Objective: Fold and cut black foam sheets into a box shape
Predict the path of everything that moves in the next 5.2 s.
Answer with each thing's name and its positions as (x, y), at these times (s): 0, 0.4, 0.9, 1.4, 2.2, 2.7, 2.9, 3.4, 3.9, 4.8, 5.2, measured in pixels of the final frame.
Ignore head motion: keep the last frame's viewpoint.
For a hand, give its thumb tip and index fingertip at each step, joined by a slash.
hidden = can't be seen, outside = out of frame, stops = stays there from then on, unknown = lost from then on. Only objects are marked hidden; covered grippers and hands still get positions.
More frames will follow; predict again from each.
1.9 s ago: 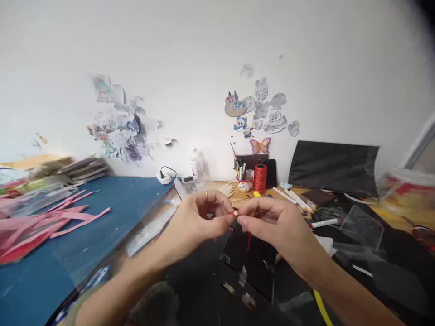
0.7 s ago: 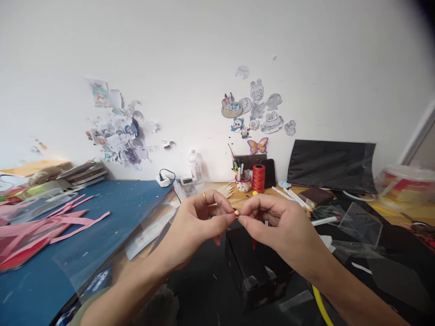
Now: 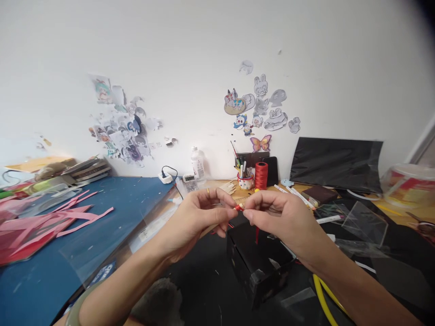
black foam box with red string: (258, 263) (258, 259) (257, 261) (254, 258) (254, 261) (258, 282) (256, 282) (248, 278) (251, 255) (251, 258) (250, 254)
thin wooden stick: (236, 208) (229, 212) (191, 231) (227, 211) (207, 245) (230, 214) (227, 195) (225, 168) (184, 262) (229, 212) (237, 194)
left hand: (239, 214)/(234, 207) (243, 217)/(230, 210) (235, 208)/(226, 211) (233, 213)/(237, 216) (240, 217)/(235, 218) (236, 214)/(235, 214) (227, 211)/(237, 215) (236, 207)/(223, 171) (224, 226)/(242, 225) (233, 219)/(236, 185) (227, 207)/(244, 185)
right hand: (243, 212)/(245, 215) (243, 210)/(245, 213) (243, 209)/(244, 211) (243, 207)/(243, 211) (241, 210)/(241, 214) (243, 221)/(244, 225) (240, 224)/(242, 230) (236, 227)/(238, 235) (244, 206)/(242, 210) (243, 203)/(247, 211) (249, 194)/(243, 198)

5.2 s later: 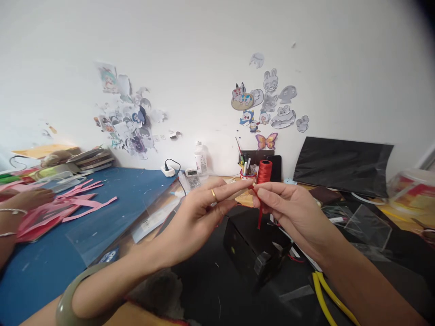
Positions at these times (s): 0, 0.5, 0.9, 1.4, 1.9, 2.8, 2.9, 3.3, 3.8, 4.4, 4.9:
black foam box with red string: (257, 248) (249, 247) (263, 246) (246, 244) (264, 249) (266, 256) (261, 247) (265, 242) (234, 237) (239, 210) (192, 182)
thin wooden stick: (245, 189) (255, 186) (260, 190) (249, 186) (204, 192) (204, 190) (204, 190) (202, 191) (232, 207) (218, 240) (240, 167)
left hand: (235, 201)/(253, 180) (236, 197)/(260, 180) (241, 200)/(268, 184) (232, 194)/(255, 181) (237, 188)/(248, 180) (247, 191)/(260, 184) (247, 192)/(259, 183) (243, 192)/(251, 187) (231, 214)/(238, 209) (229, 197)/(239, 190) (230, 173)/(233, 169)
right hand: (257, 190)/(250, 193) (263, 189)/(252, 181) (259, 197)/(254, 193) (251, 203)/(243, 184) (279, 171)/(283, 191) (270, 186)/(270, 187) (269, 186)/(268, 186) (262, 189)/(258, 188) (273, 174)/(273, 186) (220, 243)/(217, 243) (264, 181)/(260, 185)

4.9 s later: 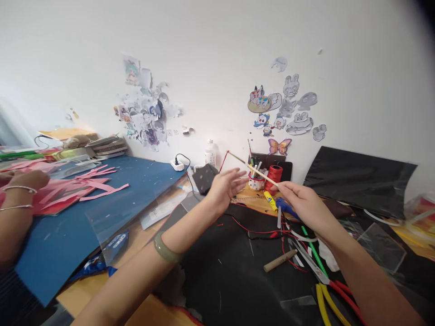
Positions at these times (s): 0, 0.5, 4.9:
black foam box with red string: (205, 178) (257, 169) (270, 125)
thin wooden stick: (254, 169) (269, 160) (326, 93)
left hand: (242, 174)/(246, 170) (274, 213)/(278, 217) unknown
right hand: (277, 186)/(271, 189) (285, 171)/(279, 174) (356, 97)/(349, 102)

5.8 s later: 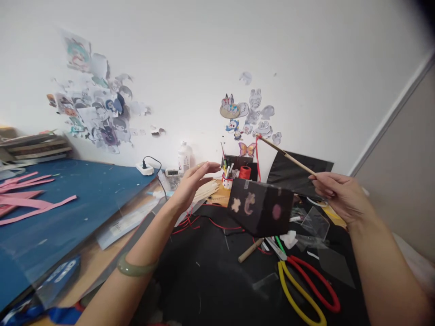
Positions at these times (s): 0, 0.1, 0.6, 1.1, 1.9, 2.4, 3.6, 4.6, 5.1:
black foam box with red string: (260, 207) (267, 226) (256, 214) (258, 218) (263, 203) (262, 198) (209, 160) (314, 146) (289, 183)
thin wooden stick: (290, 158) (286, 161) (270, 166) (254, 185) hidden hidden (240, 195) (317, 150) (316, 171)
left hand: (209, 162)/(218, 165) (219, 169)/(237, 173) (237, 219)/(245, 173) (241, 215)/(253, 179) (251, 228)/(249, 162) (250, 232)/(250, 161) (182, 160)/(198, 151) (208, 177)/(213, 174) unknown
right hand: (315, 176)/(312, 179) (309, 179)/(307, 181) (293, 183)/(292, 183) (281, 195)/(275, 193) (278, 227)/(271, 207) (317, 178)/(301, 176) (249, 214)/(244, 218) (333, 172)/(327, 171) (331, 184)/(331, 187)

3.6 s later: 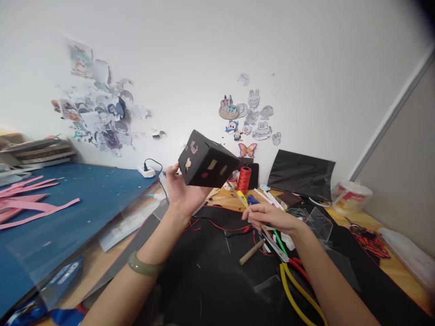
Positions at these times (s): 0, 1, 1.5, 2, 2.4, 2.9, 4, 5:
black foam box with red string: (207, 161) (313, 145) (289, 182) (262, 178) (240, 196) (232, 199) (208, 181) (200, 176)
thin wooden stick: (239, 196) (316, 149) (316, 170) (301, 162) (276, 171) (270, 174) (228, 163) (211, 158)
large clear plastic sheet: (119, 234) (119, 234) (119, 234) (119, 234) (119, 234) (119, 234) (113, 234) (106, 228)
left hand: (181, 162)/(196, 153) (207, 178)/(212, 175) unknown
right hand: (249, 215)/(244, 219) (333, 171)/(327, 170) (331, 183)/(332, 186) (324, 178)/(322, 179) (307, 185)/(303, 185) (296, 186)/(295, 188) (242, 166)/(243, 169) (222, 159)/(223, 156)

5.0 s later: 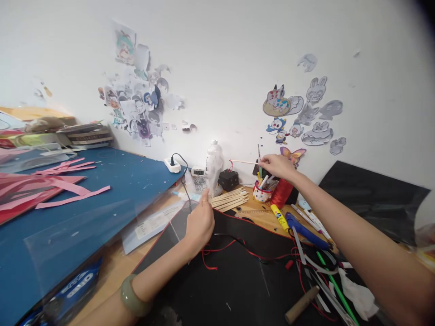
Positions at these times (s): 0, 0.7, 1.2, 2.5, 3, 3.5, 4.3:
blue hot glue gun: (306, 232) (306, 232) (306, 232) (344, 206) (377, 204) (420, 201) hidden
large clear plastic sheet: (129, 235) (133, 228) (144, 238) (160, 237) (143, 232) (109, 219) (99, 215)
left hand: (208, 207)/(206, 191) (207, 207)/(208, 191) (219, 229)/(229, 218) (197, 242)/(211, 223) (170, 214)/(178, 185) (152, 184)/(153, 165) (174, 190)/(176, 174)
right hand: (261, 165)/(261, 162) (270, 160)/(271, 157) (323, 189)/(314, 189) (348, 220)/(346, 212) unknown

